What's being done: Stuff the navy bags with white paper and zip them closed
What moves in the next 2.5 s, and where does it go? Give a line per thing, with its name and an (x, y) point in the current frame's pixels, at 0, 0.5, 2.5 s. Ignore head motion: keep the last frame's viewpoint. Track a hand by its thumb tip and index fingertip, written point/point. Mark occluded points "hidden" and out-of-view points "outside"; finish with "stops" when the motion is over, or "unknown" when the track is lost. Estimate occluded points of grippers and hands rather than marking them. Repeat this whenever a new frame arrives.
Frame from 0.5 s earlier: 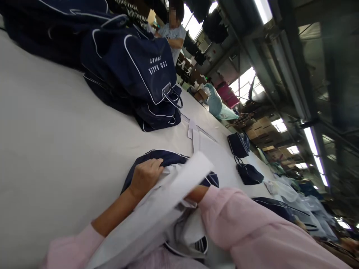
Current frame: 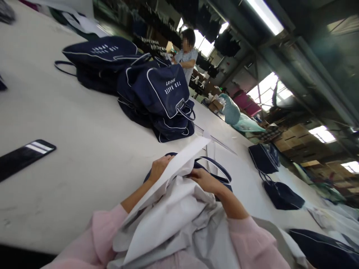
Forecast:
crumpled white paper: (171, 209) (174, 204) (197, 219)
right hand: (191, 175)/(187, 174) (170, 206)/(167, 184) (194, 212)/(190, 184)

